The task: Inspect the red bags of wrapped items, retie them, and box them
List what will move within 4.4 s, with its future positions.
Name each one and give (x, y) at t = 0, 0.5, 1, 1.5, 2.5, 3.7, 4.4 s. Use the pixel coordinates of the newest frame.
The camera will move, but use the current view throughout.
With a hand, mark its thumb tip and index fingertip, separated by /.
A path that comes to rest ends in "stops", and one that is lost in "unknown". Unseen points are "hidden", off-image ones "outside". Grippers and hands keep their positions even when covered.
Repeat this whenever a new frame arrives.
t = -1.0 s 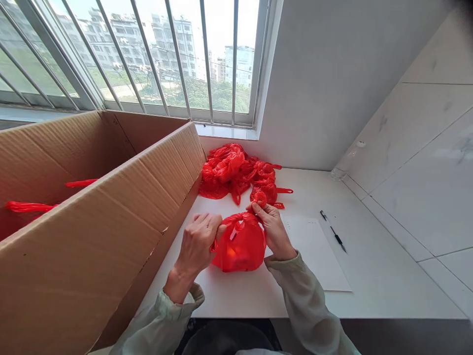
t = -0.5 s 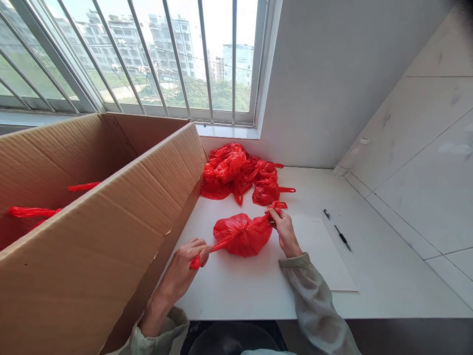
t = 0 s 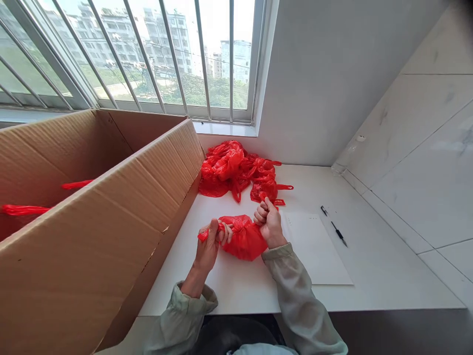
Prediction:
red plastic bag of wrapped items: (242, 238) (236, 242) (238, 247) (243, 248) (237, 228) (236, 225) (238, 224)
left hand: (220, 219)/(220, 243) (235, 229)/(241, 253) (242, 228)/(236, 233) (240, 230)/(237, 235) (237, 217)/(228, 215) (231, 210)/(234, 208) (226, 215)/(223, 222)
right hand: (266, 194)/(265, 211) (251, 201)/(253, 215) (260, 201)/(259, 215) (239, 218)/(225, 210) (250, 210)/(245, 208) (238, 207)/(233, 200) (248, 211)/(245, 217)

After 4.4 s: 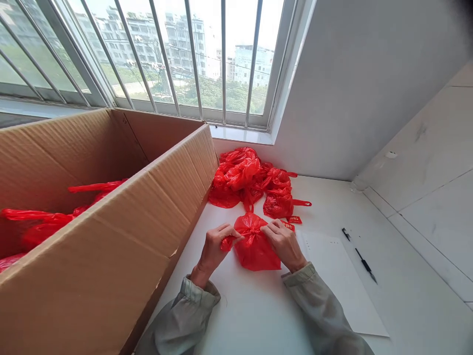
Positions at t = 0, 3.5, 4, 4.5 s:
red plastic bag of wrapped items: hidden (225, 186) (245, 209) (254, 255)
right hand: (267, 229)/(262, 236) (213, 140)/(210, 132) (264, 214)/(255, 207) (278, 247)/(274, 244)

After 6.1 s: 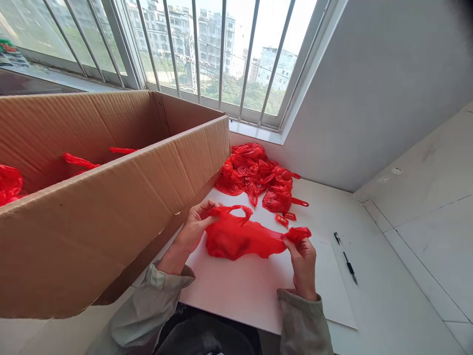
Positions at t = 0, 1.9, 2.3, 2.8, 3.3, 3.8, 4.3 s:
red plastic bag of wrapped items: (240, 238) (247, 251) (249, 239) (239, 238) (240, 244) stops
small red and gold patterned box: hidden (232, 242) (232, 242) (229, 237) (250, 235) (235, 247) (242, 248)
right hand: (285, 237)/(287, 235) (259, 256)/(257, 244) (265, 249)/(270, 250) (236, 243)/(240, 230) (261, 234)/(260, 229) (241, 246)/(241, 241) (251, 268)/(243, 265)

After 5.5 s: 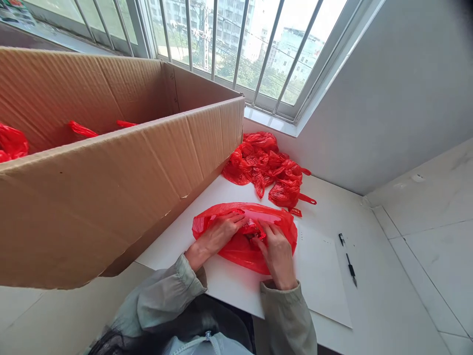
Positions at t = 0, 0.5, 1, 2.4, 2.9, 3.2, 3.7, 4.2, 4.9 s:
red plastic bag of wrapped items: (246, 237) (246, 236) (246, 236) (241, 234) (239, 232) (240, 233) (242, 233) (241, 230) (232, 254)
small red and gold patterned box: (251, 232) (250, 235) hidden (243, 229) (242, 228) stops
left hand: (236, 224)/(250, 224) (229, 229)/(245, 225) (234, 242)/(244, 232) (222, 241)/(241, 232) unknown
right hand: (259, 234)/(259, 222) (265, 237)/(260, 227) (273, 229)/(272, 226) (261, 223)/(258, 225) (244, 232)/(245, 225) (255, 227)/(252, 225) (268, 215)/(262, 212) (279, 230)/(270, 220) (265, 271)/(253, 261)

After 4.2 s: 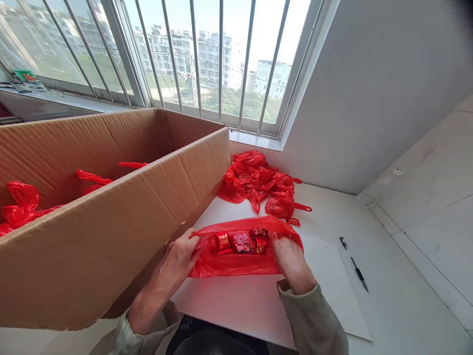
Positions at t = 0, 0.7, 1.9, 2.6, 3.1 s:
red plastic bag of wrapped items: (242, 248) (235, 274) (246, 257) (251, 257) (254, 259)
left hand: (201, 243)/(206, 248) (190, 267)/(202, 266) (208, 258)/(224, 221) (211, 273)/(221, 229) (204, 278)/(226, 249)
right hand: (279, 243)/(270, 234) (270, 288)/(257, 279) (262, 277)/(258, 269) (279, 247)/(269, 242) (250, 282)/(242, 296)

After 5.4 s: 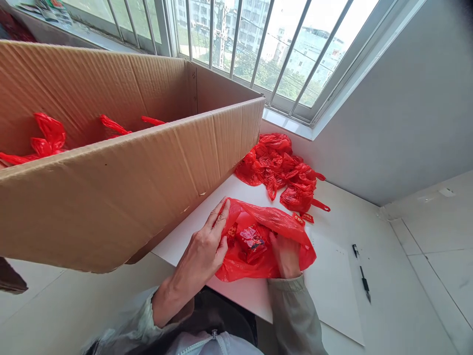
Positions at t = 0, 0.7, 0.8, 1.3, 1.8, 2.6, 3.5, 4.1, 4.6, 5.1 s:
red plastic bag of wrapped items: (259, 240) (261, 238) (262, 239) (265, 238) (261, 240) (264, 241) (281, 227) (285, 216) (289, 236) (286, 227)
small dark red and gold packet: hidden (273, 243) (271, 241) hidden hidden (315, 220) (326, 218) hidden hidden hidden
left hand: (219, 234)/(230, 202) (222, 232)/(232, 201) (222, 233)/(232, 201) (218, 234)/(229, 203) (217, 232)/(228, 202) (217, 236)/(236, 221) (267, 188)/(283, 187) (231, 169)/(252, 153) (247, 230)/(274, 235) (251, 212)/(262, 198)
right hand: (272, 225)/(275, 214) (273, 246)/(270, 229) (271, 242)/(269, 228) (232, 240)/(230, 223) (251, 264)/(240, 256) (326, 230)/(319, 224) (321, 235)/(317, 220) (399, 201)/(413, 194) (379, 222)/(381, 212) (386, 187)/(398, 177)

